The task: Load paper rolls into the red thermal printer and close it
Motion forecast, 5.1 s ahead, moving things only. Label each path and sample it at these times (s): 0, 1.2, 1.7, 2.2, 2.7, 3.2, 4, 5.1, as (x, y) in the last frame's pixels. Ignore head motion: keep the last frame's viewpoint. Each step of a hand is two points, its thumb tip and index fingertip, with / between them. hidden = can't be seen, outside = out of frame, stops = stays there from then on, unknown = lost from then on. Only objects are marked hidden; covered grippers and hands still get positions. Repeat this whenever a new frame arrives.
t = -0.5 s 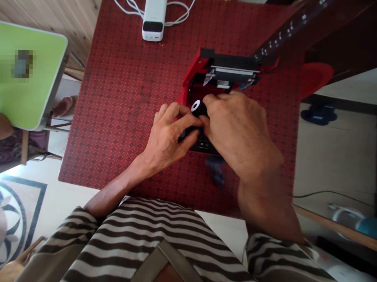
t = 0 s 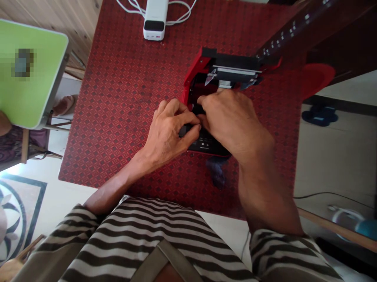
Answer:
red and black thermal printer: (210, 89) (210, 89) (210, 89) (210, 89) (210, 89) (210, 89) (209, 115) (208, 114)
black paper roll with white core: (198, 110) (200, 117) (205, 117) (204, 117) (205, 117) (202, 115) (205, 120) hidden
left hand: (193, 123)/(196, 126) (189, 126)/(193, 123) (195, 117)/(199, 119) (196, 118)/(196, 122) (199, 119)/(200, 123) (196, 110)/(193, 109) (244, 96)/(227, 95) (207, 149)/(208, 125)
right hand: (198, 108)/(194, 115) (205, 119)/(191, 125) (206, 122)/(192, 125) (217, 118)/(210, 130) (213, 121)/(203, 120) (213, 125)/(201, 130) (217, 135)/(203, 130) (216, 135)/(212, 120)

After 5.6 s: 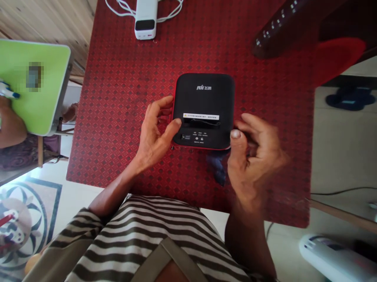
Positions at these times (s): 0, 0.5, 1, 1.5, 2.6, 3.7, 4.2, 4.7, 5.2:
red and black thermal printer: (203, 110) (202, 111) (203, 111) (203, 99) (203, 92) stops
black paper roll with white core: hidden hidden hidden (194, 112) (197, 108) (195, 110) (193, 111) (348, 60) (235, 110)
right hand: (229, 133)/(236, 115) (231, 134)/(228, 118) (232, 134)/(227, 119) (236, 131)/(241, 112) (188, 110)/(192, 110) (199, 115)/(195, 113) (198, 116)/(196, 116) (322, 89)/(283, 69) (218, 113)/(225, 107)

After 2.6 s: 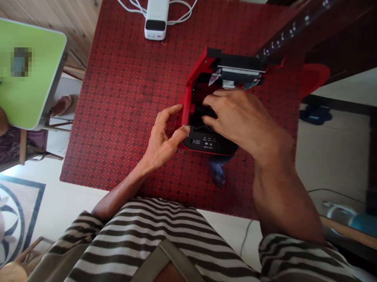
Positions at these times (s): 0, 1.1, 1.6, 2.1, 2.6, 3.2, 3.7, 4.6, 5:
black paper roll with white core: (204, 113) (204, 115) (205, 116) (366, 85) (243, 118) stops
black paper roll with white core: (217, 165) (217, 165) (217, 165) (217, 165) (217, 165) (217, 165) (279, 147) (204, 114) (203, 112)
right hand: (194, 114)/(198, 113) (205, 120)/(201, 117) (205, 120)/(203, 121) (330, 107)/(293, 85) (222, 119)/(228, 114) (223, 157)/(223, 141) (246, 150)/(249, 129) (196, 118)/(199, 119) (200, 115)/(193, 116)

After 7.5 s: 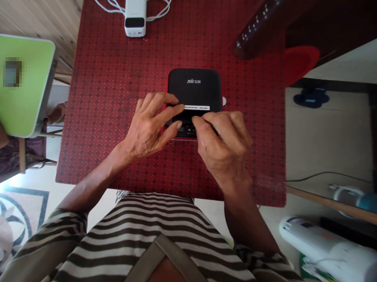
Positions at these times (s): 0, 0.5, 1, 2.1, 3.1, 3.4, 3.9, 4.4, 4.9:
red and black thermal printer: (194, 103) (194, 103) (194, 104) (194, 104) (193, 91) (194, 92) (195, 96) (192, 93) (192, 93)
left hand: (181, 127)/(185, 110) (186, 147)/(183, 114) (170, 119)/(168, 93) (168, 114)/(165, 95) (167, 116)/(164, 96) (169, 124)/(165, 98) (170, 129)/(164, 101) (169, 134)/(165, 102) (170, 135)/(165, 102)
right hand: (200, 125)/(186, 119) (192, 123)/(187, 109) (214, 125)/(226, 97) (218, 125)/(213, 108) (219, 122)/(208, 114) (215, 124)/(209, 115) (212, 115)/(210, 108) (176, 104)/(174, 107) (183, 108)/(183, 108)

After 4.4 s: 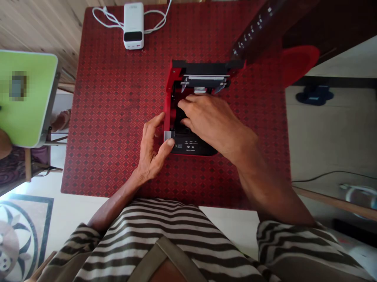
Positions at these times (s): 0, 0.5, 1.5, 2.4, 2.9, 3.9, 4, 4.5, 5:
black paper roll with white core: (222, 112) (222, 112) (222, 112) (222, 112) (230, 108) (182, 124) (181, 123) (180, 119) (171, 124)
black paper roll with white core: (183, 117) (185, 115) (233, 147) (215, 161) stops
right hand: (176, 113)/(175, 116) (183, 117)/(183, 118) (220, 150)/(225, 140) (206, 128)/(220, 106) (216, 113)/(215, 106) (187, 123)/(183, 122) (182, 121)/(182, 124) (171, 115)/(184, 119) (181, 121)/(176, 124)

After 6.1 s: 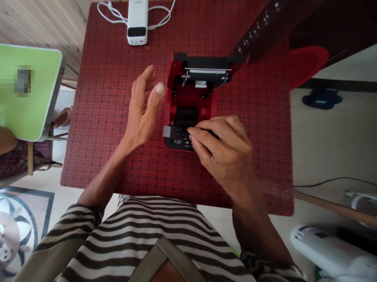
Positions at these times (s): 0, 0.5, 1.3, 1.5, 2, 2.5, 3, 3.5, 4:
red and black thermal printer: (192, 102) (193, 102) (192, 114) (192, 114) (193, 116) (193, 117) (193, 116) (194, 110) (193, 99)
left hand: (156, 96)/(157, 71) (176, 62)/(196, 43) (175, 133)/(185, 123) (178, 140)/(186, 124) (183, 161)/(183, 126) (166, 132)/(161, 105) (170, 130)/(166, 108) (169, 130)/(164, 108) (168, 130)/(164, 111)
right hand: (193, 133)/(180, 135) (194, 134)/(185, 133) (200, 137)/(189, 134) (197, 138)/(189, 129) (195, 140)/(205, 111) (215, 140)/(239, 114) (215, 138)/(222, 116) (216, 138)/(229, 112) (189, 116)/(183, 120)

